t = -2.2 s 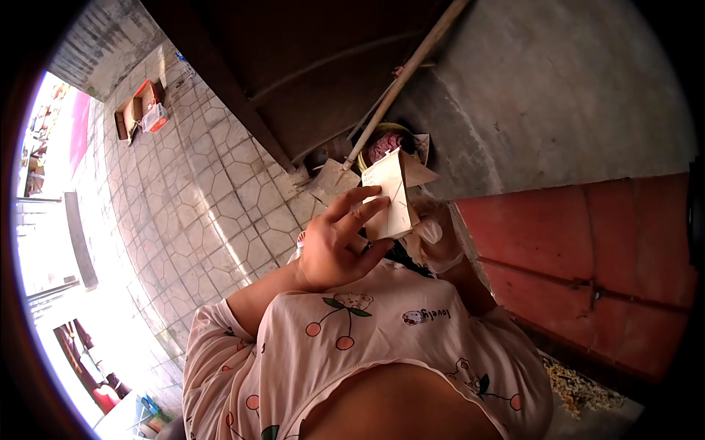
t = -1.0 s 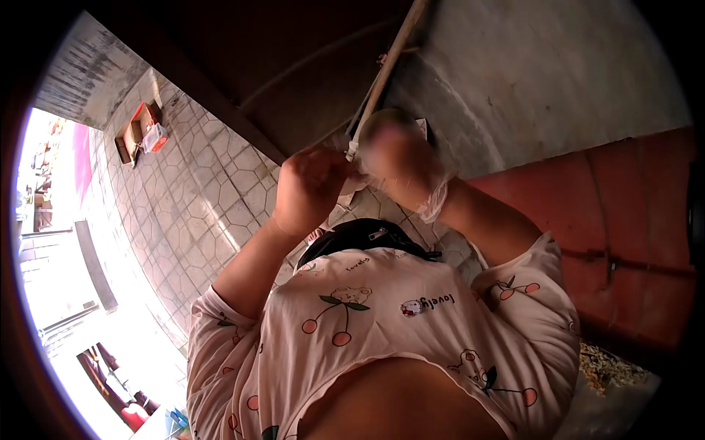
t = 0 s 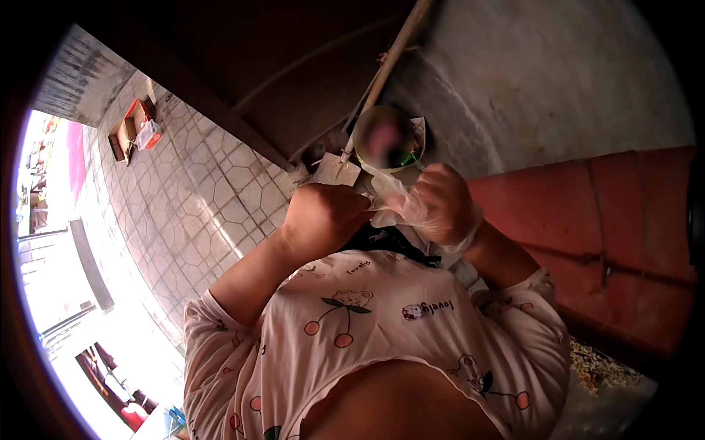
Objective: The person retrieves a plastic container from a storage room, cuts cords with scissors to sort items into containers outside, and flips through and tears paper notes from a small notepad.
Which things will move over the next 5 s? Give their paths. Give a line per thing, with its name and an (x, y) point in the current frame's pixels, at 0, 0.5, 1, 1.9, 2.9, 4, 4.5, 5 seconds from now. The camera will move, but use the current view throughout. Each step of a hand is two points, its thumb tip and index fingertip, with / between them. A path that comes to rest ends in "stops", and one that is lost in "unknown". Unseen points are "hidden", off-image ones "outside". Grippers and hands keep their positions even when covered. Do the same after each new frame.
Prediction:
small cream notepad: (386, 216) (381, 195) (420, 176) (397, 157) (423, 160) (448, 165) (462, 161) (459, 160)
bunch of torn paper pages: (270, 182) (334, 209) (370, 140) (364, 124) (305, 123) hidden (428, 136) (428, 199)
left hand: (370, 214)/(360, 211) (339, 173)/(325, 188) (384, 156)/(373, 163) (356, 123)/(377, 117) (303, 103)/(308, 110) (429, 190)/(444, 160) (428, 145)/(425, 156) (439, 142)/(434, 147)
right hand: (393, 206)/(406, 204) (428, 176)/(424, 171) (451, 117)/(445, 110) (420, 126)/(400, 112) (439, 161)/(444, 154) (458, 164)/(455, 144) (466, 170)/(477, 145) (468, 129)/(458, 119)

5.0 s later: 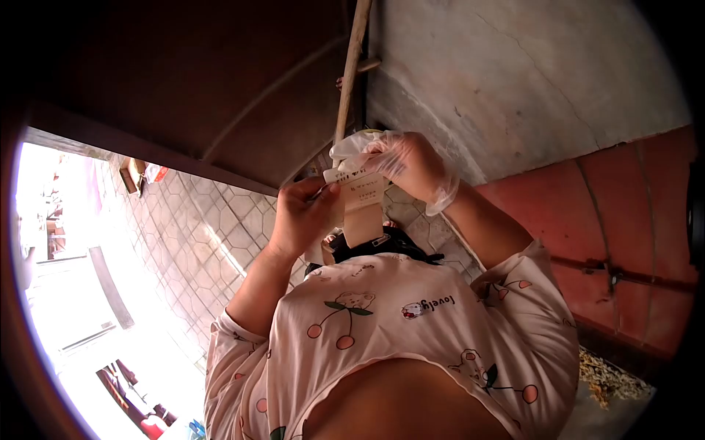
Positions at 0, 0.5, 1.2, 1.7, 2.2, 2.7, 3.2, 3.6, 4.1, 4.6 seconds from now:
small cream notepad: (362, 200) (364, 203) (371, 216) (379, 246) (405, 168) (373, 205) (359, 223) (377, 236) (399, 191) (408, 150)
bunch of torn paper pages: (329, 244) hidden hidden hidden (280, 253) (336, 220) (339, 233) (342, 245) (371, 227) (384, 259)
left hand: (336, 186)/(338, 189) (330, 192)/(321, 187) (344, 202)/(337, 200) (365, 228)/(354, 229) (292, 227)/(287, 228) (352, 202)/(336, 198) (349, 207)/(344, 197) (362, 207)/(359, 209) (367, 257)/(359, 254) (349, 287)/(344, 281)
right hand: (363, 167)/(359, 155) (348, 178)/(340, 168) (336, 186)/(327, 185) (340, 210)/(331, 208) (439, 154)/(431, 153) (372, 157)/(366, 154) (334, 205)/(346, 203) (345, 182)/(331, 195) (394, 155)/(392, 147) (430, 139)/(426, 145)

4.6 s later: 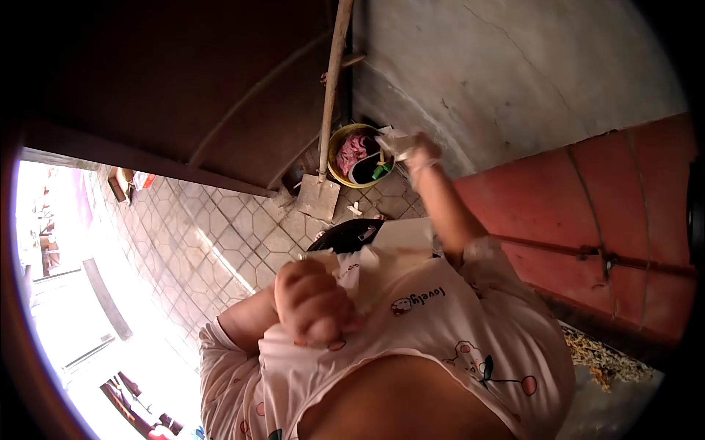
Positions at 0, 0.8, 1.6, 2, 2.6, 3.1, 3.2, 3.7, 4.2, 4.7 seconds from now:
small cream notepad: (397, 144) (357, 175) (355, 198) (372, 181) (365, 181) (375, 218) (381, 218) (383, 211) (384, 210) (384, 197)
bunch of torn paper pages: (380, 258) (324, 246) (337, 188) (346, 186) (355, 183) (352, 156) (362, 154) (356, 164) hidden hidden
left hand: (347, 288)/(341, 283) (351, 197)/(344, 192) (351, 204)/(356, 197) (361, 174)/(359, 177) (354, 168)/(359, 172) (351, 147)/(349, 154) (360, 146)/(358, 151) (357, 154)/(358, 157) (375, 159)/(372, 155) (367, 171)/(365, 167)
right hand: (419, 133)/(415, 138) (350, 157)/(355, 149) (356, 189)/(352, 192) (373, 164)/(373, 173) (364, 182)/(358, 173) (369, 206)/(367, 214) (376, 207)/(374, 211) (391, 201)/(390, 204) (392, 201)/(392, 204) (394, 189)/(389, 191)

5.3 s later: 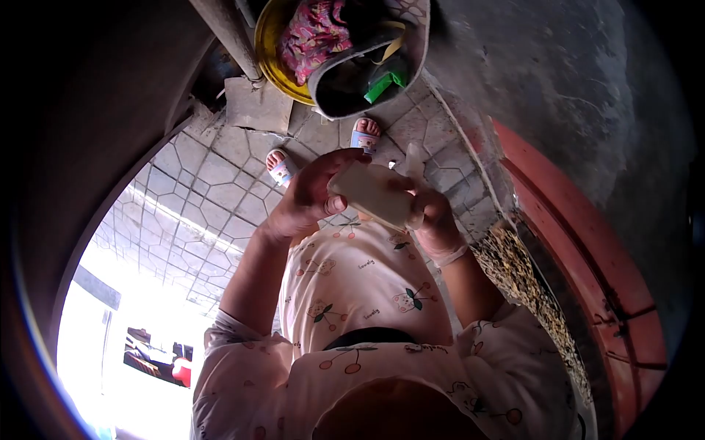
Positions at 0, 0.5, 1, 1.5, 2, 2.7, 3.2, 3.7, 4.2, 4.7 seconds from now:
small cream notepad: (374, 195) (318, 208) (284, 226) (270, 225) (306, 214) (313, 200) (278, 231) (287, 211) (288, 227) (286, 214)
left hand: (349, 205)/(360, 148) (333, 236)/(302, 176) (288, 266)/(266, 217) (268, 243)/(254, 227) (247, 231)/(234, 214) (261, 177)/(265, 179) (264, 204)/(258, 196) (262, 190)/(261, 179) (269, 193)/(265, 177) (277, 201)/(279, 205)
right hand: (402, 210)/(392, 194) (353, 240)/(344, 177) (293, 255)/(300, 196) (273, 261)/(277, 204) (324, 205)/(324, 199) (316, 259)/(309, 251) (290, 228)/(270, 197) (294, 225)/(290, 218) (299, 223)/(292, 211) (308, 212)/(300, 202)

